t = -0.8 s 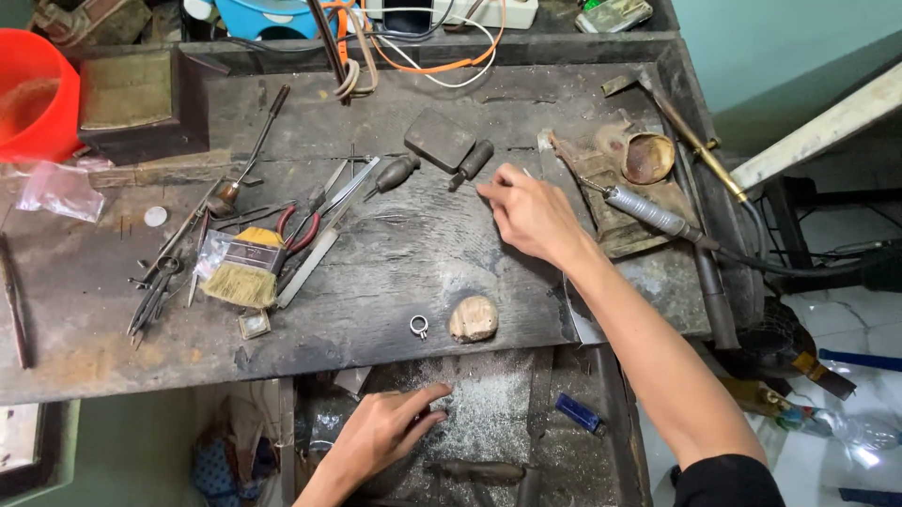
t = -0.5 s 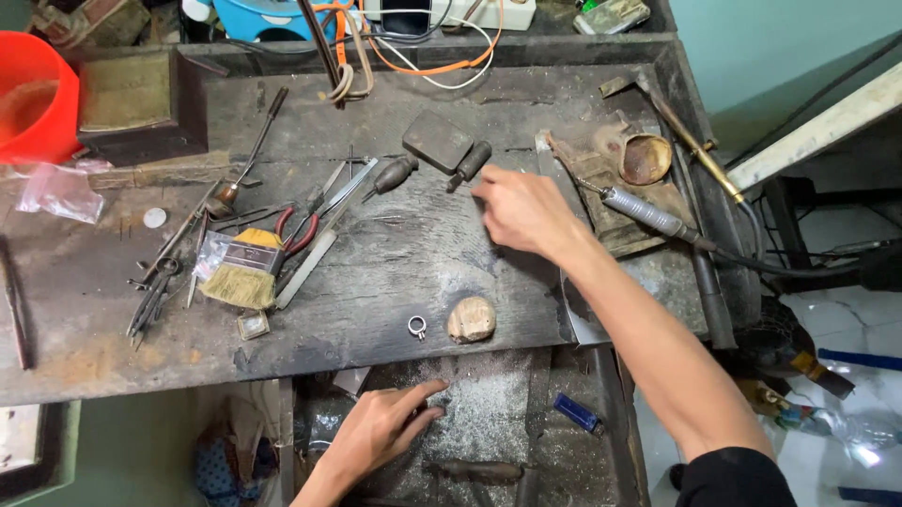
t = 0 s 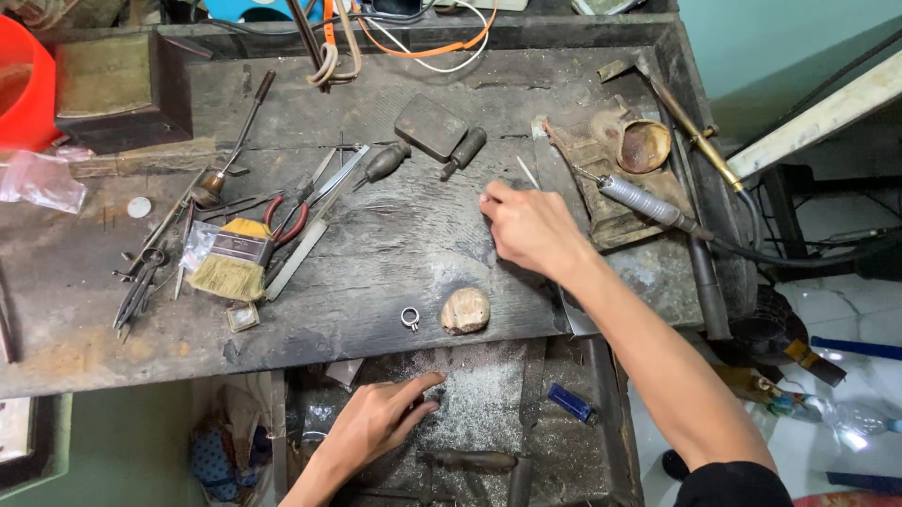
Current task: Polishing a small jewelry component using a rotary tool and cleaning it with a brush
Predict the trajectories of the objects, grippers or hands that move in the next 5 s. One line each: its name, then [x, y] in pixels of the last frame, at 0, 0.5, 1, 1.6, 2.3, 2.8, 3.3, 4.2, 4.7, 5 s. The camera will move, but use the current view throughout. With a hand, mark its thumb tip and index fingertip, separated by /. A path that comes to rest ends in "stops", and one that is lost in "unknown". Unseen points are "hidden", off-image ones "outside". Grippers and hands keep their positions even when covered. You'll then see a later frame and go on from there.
left hand: [437, 407]/[440, 380] [433, 406]/[437, 377] [432, 405]/[435, 375] [430, 403]/[433, 370] [427, 403]/[431, 367] [428, 402]/[431, 369] [429, 402]/[430, 371] [428, 404]/[433, 373] [431, 404]/[426, 366] [420, 341]/[419, 296]
right hand: [496, 217]/[494, 212] [501, 364]/[510, 353] [486, 389]/[498, 386] [549, 263]/[547, 221] [523, 320]/[532, 307] [487, 394]/[501, 395] [514, 257]/[504, 228] [481, 389]/[483, 381] [479, 395]/[486, 391] [477, 380]/[475, 359]

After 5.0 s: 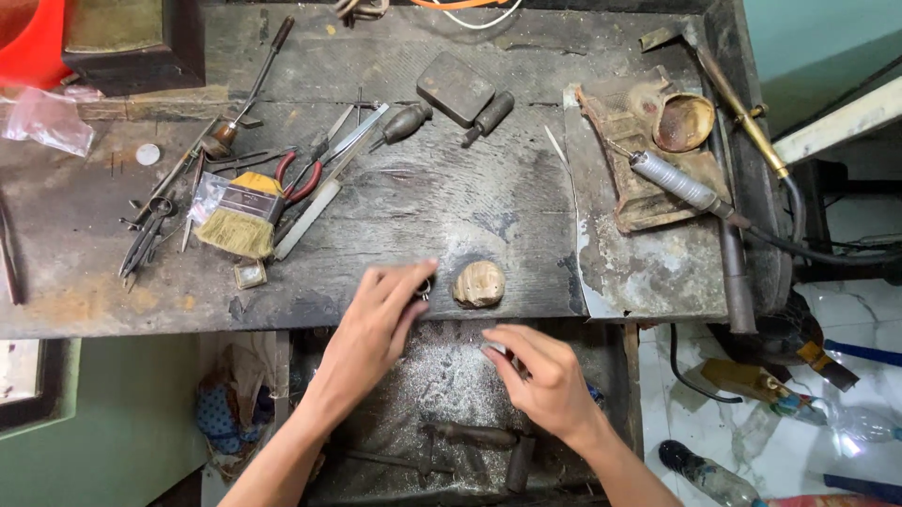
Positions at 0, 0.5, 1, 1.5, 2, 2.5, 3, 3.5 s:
small silver ring: [423, 289] [487, 280] [485, 294] [484, 298] [485, 298] [482, 296] [479, 292] [471, 279]
left hand: [430, 310]/[433, 264] [493, 297]/[491, 268] [480, 293]/[472, 262] [485, 297]/[470, 260] [488, 304]/[488, 280] [486, 298]/[488, 283] [486, 291]/[489, 281] [468, 283]/[467, 276]
right hand: [485, 355]/[484, 334] [496, 286]/[500, 269] [487, 294]/[496, 285] [491, 299]/[493, 288] [494, 298]/[497, 286] [492, 296]/[495, 289] [491, 290]/[489, 285] [432, 416]/[460, 436]

